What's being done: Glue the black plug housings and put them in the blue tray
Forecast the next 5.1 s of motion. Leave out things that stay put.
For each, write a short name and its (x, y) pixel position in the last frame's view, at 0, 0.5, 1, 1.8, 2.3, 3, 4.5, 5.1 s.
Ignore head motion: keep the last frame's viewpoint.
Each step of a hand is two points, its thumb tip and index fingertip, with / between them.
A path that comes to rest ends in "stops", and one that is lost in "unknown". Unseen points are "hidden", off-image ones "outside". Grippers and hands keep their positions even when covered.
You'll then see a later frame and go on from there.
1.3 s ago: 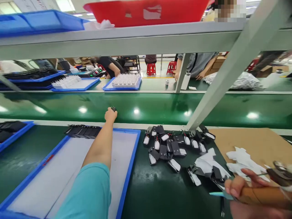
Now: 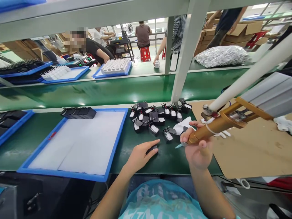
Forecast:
gold glue dispenser with blue tip: (220, 122) (214, 120) (204, 119) (204, 119) (198, 120) (205, 120) (215, 124) (216, 126)
black plug housing: (151, 148) (154, 149) (153, 150) (152, 149) (156, 150) (149, 148) (146, 151) (103, 116)
left hand: (156, 150)/(160, 140) (152, 148)/(157, 144) (158, 154)/(155, 145) (158, 153)/(156, 144) (164, 152)/(160, 143) (150, 147)/(154, 139) (143, 138)/(150, 139) (108, 117)/(104, 111)
right hand: (202, 140)/(199, 126) (195, 135)/(193, 122) (192, 132)/(177, 119) (195, 134)/(180, 120) (189, 135)/(173, 125) (204, 133)/(182, 120) (211, 136)/(195, 122) (214, 137)/(200, 122)

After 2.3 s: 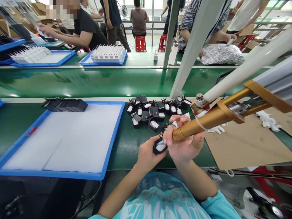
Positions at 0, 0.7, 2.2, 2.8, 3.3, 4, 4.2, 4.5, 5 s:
gold glue dispenser with blue tip: (214, 117) (218, 117) (226, 121) (223, 123) (226, 121) (224, 122) (225, 122) (225, 121) (218, 123)
black plug housing: (160, 147) (150, 144) (149, 148) (97, 109) (87, 106) stops
black plug housing: (130, 108) (130, 108) (130, 108) (130, 108) (130, 108) (135, 146) (144, 153) (145, 154) (150, 153)
left hand: (164, 148)/(161, 139) (150, 143)/(153, 135) (145, 135)/(151, 135) (102, 111)/(98, 104) (113, 108)/(109, 96) (137, 155)/(134, 129) (147, 165)/(147, 137) (148, 164)/(149, 141) (151, 162)/(158, 141)
right hand: (202, 133)/(183, 121) (215, 130)/(191, 116) (221, 133)/(204, 119) (221, 134)/(205, 118) (222, 133)/(204, 118) (220, 136)/(205, 119) (219, 137)/(205, 120) (216, 137)/(204, 120) (206, 137)/(193, 119)

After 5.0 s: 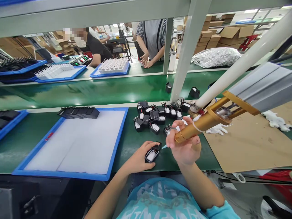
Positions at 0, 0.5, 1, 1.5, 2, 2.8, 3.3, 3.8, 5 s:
gold glue dispenser with blue tip: (206, 122) (204, 122) (206, 121) (201, 121) (202, 120) (218, 123) (219, 124) (220, 121) (216, 128)
black plug housing: (152, 155) (153, 153) (154, 153) (159, 153) (153, 149) (154, 144) (152, 148) (146, 148) (99, 113)
left hand: (153, 164)/(159, 144) (157, 156)/(154, 146) (159, 156)/(155, 149) (163, 154)/(160, 147) (157, 152)/(154, 147) (154, 148)/(159, 137) (156, 147)/(156, 143) (144, 138)/(146, 135) (109, 102)/(97, 93)
right hand: (197, 135)/(185, 119) (195, 137)/(180, 120) (195, 136)/(182, 123) (190, 137)/(176, 124) (202, 133)/(182, 120) (214, 136)/(195, 123) (216, 136)/(198, 123) (217, 132)/(201, 123) (220, 130)/(206, 121)

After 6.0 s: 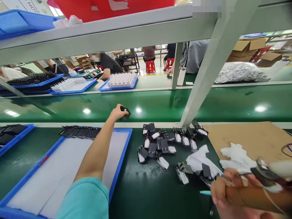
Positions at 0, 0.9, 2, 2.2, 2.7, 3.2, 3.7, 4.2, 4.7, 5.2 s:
gold glue dispenser with blue tip: (269, 202) outside outside outside outside outside hidden outside outside outside
black plug housing: (123, 110) (156, 196) (153, 204) (155, 201) (162, 202) (162, 197) (168, 198) (154, 197) (153, 195) (157, 196)
black plug housing: (127, 113) (166, 201) (179, 192) stops
left hand: (128, 114)/(123, 107) (154, 200)/(155, 169) (148, 192)/(150, 181) (156, 209)/(156, 189) (163, 216)/(163, 196) (163, 208)/(163, 190) (171, 213)/(170, 194) (153, 202)/(153, 184) (158, 196)/(160, 183) (163, 196)/(161, 184)
right hand: (279, 215)/(243, 175) (264, 213)/(250, 183) outside/(230, 191) outside/(212, 188) outside/(210, 193) outside/(209, 184) outside/(205, 208) outside/(214, 187) outside/(223, 188) outside/(233, 192)

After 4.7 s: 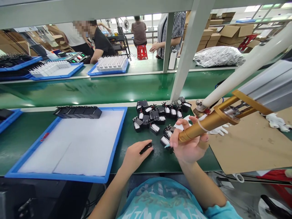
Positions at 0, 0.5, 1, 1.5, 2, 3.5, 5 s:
gold glue dispenser with blue tip: (211, 120) (215, 123) (220, 125) (223, 125) (233, 123) (220, 80) (220, 80)
black plug housing: (146, 148) (150, 149) (147, 148) (134, 152) (150, 149) (172, 163) (155, 162)
left hand: (151, 148)/(152, 141) (155, 149)/(153, 142) (143, 138)/(146, 137) (127, 138)/(135, 137) (151, 149)/(152, 143) (138, 150)/(143, 145) (166, 168)/(155, 147)
right hand: (206, 132)/(190, 119) (212, 134)/(196, 121) (216, 138)/(198, 126) (218, 137)/(201, 122) (213, 132)/(214, 125) (155, 173)/(152, 161) (163, 153)/(156, 157)

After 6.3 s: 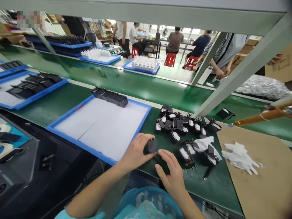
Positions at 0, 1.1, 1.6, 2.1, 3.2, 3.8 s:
gold glue dispenser with blue tip: (267, 116) (267, 116) (267, 116) (267, 116) (267, 116) (272, 111)
black plug housing: (152, 147) (128, 104) stops
black plug housing: (186, 156) (178, 159) (167, 162) (168, 163) (167, 167) (166, 166)
black plug housing: (224, 114) (224, 114) (220, 110) (217, 107) (171, 148) (171, 148)
left hand: (153, 148)/(154, 136) (174, 160)/(184, 151) (162, 167)/(172, 156) (160, 163)/(175, 154) (168, 177)/(180, 161) (165, 172)/(175, 163)
right hand: (159, 164)/(159, 152) (209, 147)/(209, 140) (202, 99)/(204, 99) (211, 103)/(214, 103) (240, 143)/(245, 132) (235, 116)/(246, 108)

